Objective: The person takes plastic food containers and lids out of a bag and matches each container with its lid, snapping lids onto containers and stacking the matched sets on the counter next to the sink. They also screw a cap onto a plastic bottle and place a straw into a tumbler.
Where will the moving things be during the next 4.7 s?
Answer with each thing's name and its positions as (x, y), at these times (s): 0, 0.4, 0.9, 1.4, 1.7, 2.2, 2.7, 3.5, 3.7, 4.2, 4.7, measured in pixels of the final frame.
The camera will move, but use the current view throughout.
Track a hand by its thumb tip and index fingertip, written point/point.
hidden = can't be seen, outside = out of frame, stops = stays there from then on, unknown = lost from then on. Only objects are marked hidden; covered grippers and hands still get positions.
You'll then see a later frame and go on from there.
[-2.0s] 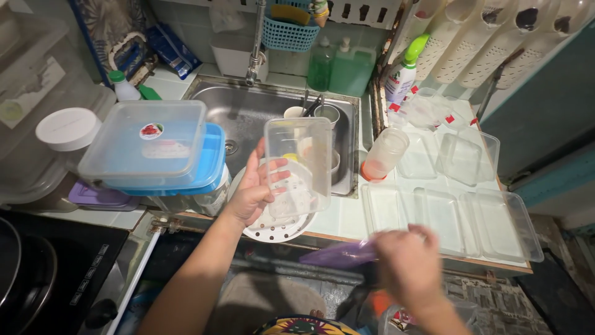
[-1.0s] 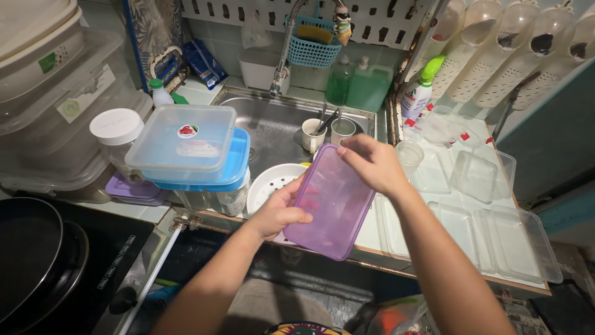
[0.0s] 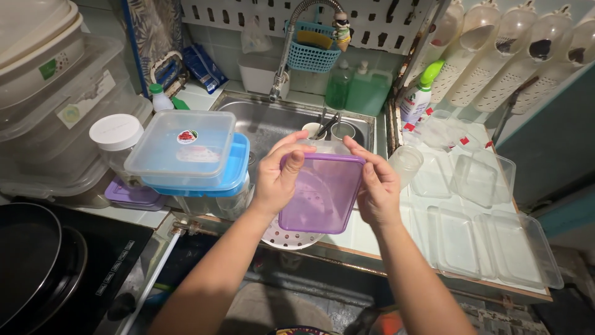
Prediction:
purple lid: (321, 193) (312, 173) (314, 157) (336, 166) (311, 136) (189, 92) (170, 120) stops
deep clear container: (321, 186) (310, 175) (312, 162) (335, 170) (311, 141) (191, 107) (179, 141) stops
shallow clear container: (393, 233) (393, 233) (393, 233) (393, 233) (393, 233) hidden hidden (418, 208) (402, 200) (391, 192) (387, 240)
clear rectangular lid: (398, 235) (398, 235) (398, 235) (398, 235) (398, 235) (398, 235) (398, 235) (398, 235) (398, 235) (398, 235) (406, 316)
left hand: (299, 156)/(310, 150) (263, 133)/(281, 131) (254, 122)/(269, 125) (279, 117)/(301, 132) (261, 85)/(269, 110) (163, 67)/(147, 72) (307, 124)/(311, 97) (371, 216)/(382, 199) (346, 211)/(376, 184) (357, 211)/(363, 172) (382, 278)/(373, 234)
right hand: (367, 167)/(356, 154) (376, 160)/(356, 141) (348, 199)/(357, 163) (364, 208)/(369, 165) (358, 166)/(344, 135) (223, 105)/(235, 122) (348, 217)/(361, 203) (408, 267)/(407, 254) (407, 271)/(429, 251) (459, 269)/(462, 263) outside

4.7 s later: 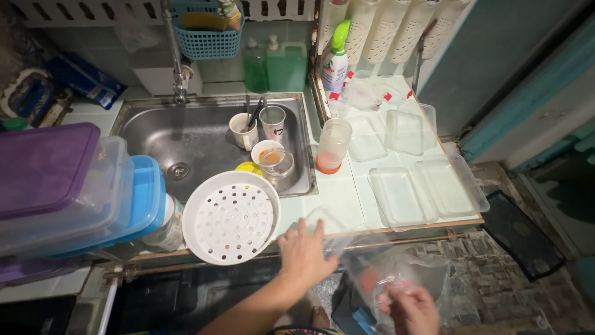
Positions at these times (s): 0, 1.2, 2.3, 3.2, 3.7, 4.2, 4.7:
shallow clear container: (321, 231) (304, 207) (283, 183) (241, 206) (242, 213) (241, 218) (237, 221)
clear rectangular lid: (374, 270) (306, 205) (283, 181) (240, 203) (240, 210) (240, 215) (237, 219)
left hand: (336, 257)/(318, 216) (282, 217)/(297, 183) (247, 171)/(256, 176) (220, 164)/(208, 150) (226, 254)/(224, 187) (220, 261)/(239, 190) (326, 205)/(320, 174)
right hand: (399, 291)/(403, 291) (321, 240)/(334, 216) (326, 131)/(295, 143) (253, 159)/(250, 162) (263, 243)/(241, 181) (265, 232)/(260, 188) (394, 228)/(386, 221)

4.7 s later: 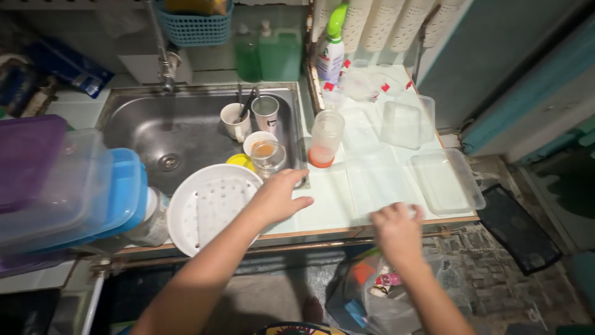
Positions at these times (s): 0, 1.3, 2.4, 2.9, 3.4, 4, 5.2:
shallow clear container: (377, 191) (340, 207) (348, 212) (349, 207) (297, 155) (176, 233) (218, 208)
clear rectangular lid: (390, 186) (346, 210) (350, 210) (351, 204) (297, 153) (170, 234) (217, 205)
left hand: (310, 202)/(305, 169) (305, 196)/(306, 192) (348, 204)/(334, 174) (346, 203)/(334, 174) (258, 193)/(238, 155) (148, 272)/(142, 247) (315, 237)/(319, 232)
right hand: (380, 225)/(373, 218) (381, 216)/(381, 212) (375, 203)/(378, 196) (358, 232)/(378, 190) (325, 171)/(326, 173) (184, 234)/(194, 215) (445, 218)/(465, 202)

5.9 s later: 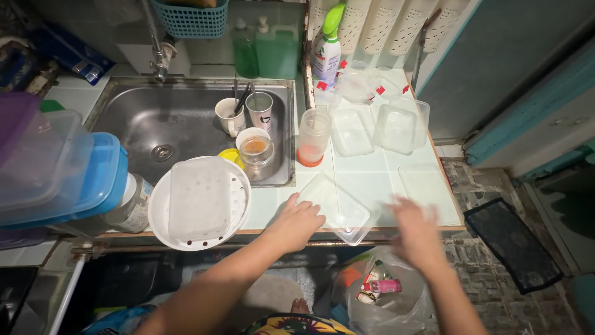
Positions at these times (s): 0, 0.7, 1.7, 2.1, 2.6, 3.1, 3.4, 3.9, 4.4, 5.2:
shallow clear container: (335, 207) (331, 203) (332, 206) (327, 200) (328, 213) (197, 189) (193, 190) (194, 197) stops
clear rectangular lid: (426, 194) (427, 231) (333, 203) (327, 197) (327, 211) (193, 187) (190, 188) (193, 194) stops
shallow clear container: (351, 132) (351, 132) (351, 132) (351, 132) (351, 132) (351, 132) (351, 132) (355, 137) (349, 214) (350, 207)
clear rectangular lid: hidden hidden hidden hidden hidden hidden hidden hidden (353, 131) (374, 161)
left hand: (307, 229)/(316, 224) (312, 219)/(312, 208) (306, 189)/(304, 185) (304, 189)/(314, 165) (314, 183)/(315, 168) (193, 151)/(184, 135) (199, 195)/(189, 185) (256, 178)/(255, 175) (321, 242)/(324, 226) (330, 226)/(321, 211)
right hand: (398, 242)/(390, 207) (459, 261)/(458, 258) (364, 209)/(374, 197) (330, 226)/(361, 184) (343, 206)/(350, 189) (226, 179)/(232, 184) (303, 152)/(313, 158) (362, 166)/(360, 161) (384, 191)/(378, 177) (412, 171)/(411, 168)

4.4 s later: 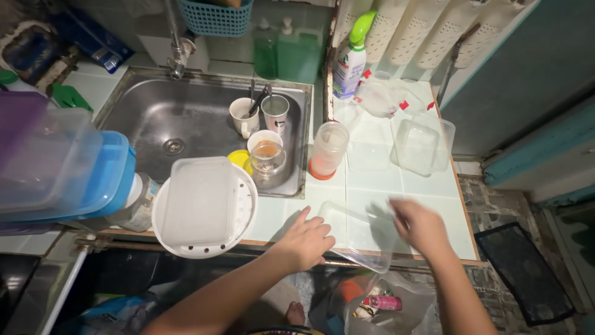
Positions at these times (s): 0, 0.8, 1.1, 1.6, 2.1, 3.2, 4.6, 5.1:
shallow clear container: (355, 237) (357, 229) (350, 227) (346, 226) (349, 230) (198, 198) (200, 187) (200, 187)
clear rectangular lid: (369, 149) (388, 184) (362, 229) (347, 223) (349, 227) (197, 195) (199, 184) (199, 184)
shallow clear container: (416, 147) (416, 147) (416, 147) (416, 147) (416, 147) (416, 147) (376, 216) (367, 217)
clear rectangular lid: (438, 144) (438, 144) (438, 144) (438, 144) (438, 144) (438, 144) (416, 150) (482, 212)
left hand: (322, 262)/(327, 246) (333, 246)/(326, 230) (323, 198)/(318, 199) (320, 211)/(318, 198) (352, 232)/(346, 198) (181, 172)/(198, 136) (339, 216)/(360, 209) (339, 183)/(345, 182)
right hand: (394, 216)/(390, 201) (427, 201)/(427, 197) (409, 234)/(409, 230) (386, 236)/(389, 210) (355, 228)/(370, 205) (300, 178)/(300, 173) (432, 161)/(433, 152) (517, 226)/(519, 228)

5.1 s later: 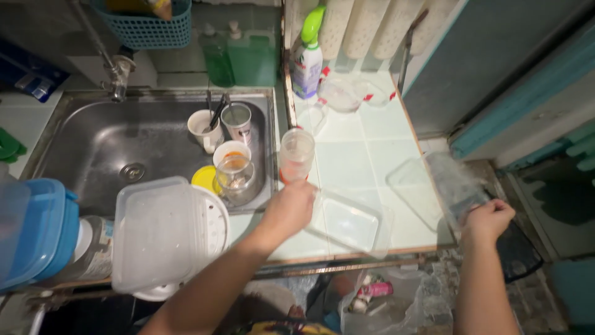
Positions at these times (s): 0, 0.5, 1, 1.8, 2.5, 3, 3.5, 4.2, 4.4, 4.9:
shallow clear container: (346, 223) (345, 224) (357, 222) (348, 224) (133, 234) (129, 241) stops
clear rectangular lid: (456, 191) (350, 221) (358, 219) (349, 222) (130, 231) (127, 237) stops
translucent plastic bottle: (297, 154) (297, 154) (297, 154) (297, 154) (297, 154) (327, 151) (366, 206) (316, 206) (307, 208) (309, 206)
orange bottle cap: (293, 174) (293, 174) (293, 174) (293, 174) (293, 174) (285, 175) (315, 159) (298, 172) (292, 174) (308, 169)
left hand: (310, 197)/(316, 194) (323, 200)/(316, 202) (324, 208)/(337, 184) (312, 258)/(336, 204) (139, 252)/(128, 206) (275, 200)/(276, 192) (315, 178)/(312, 144) (287, 175)/(292, 170) (274, 177)/(283, 174) (290, 173)/(296, 165)
right hand: (490, 200)/(492, 202) (388, 211)/(394, 209) (393, 202)/(394, 202) (390, 227)/(384, 227) (251, 186)/(260, 172) (298, 170)/(334, 143) (355, 229)/(386, 188) (322, 230)/(320, 181) (316, 233)/(310, 184) (307, 230)/(315, 179)

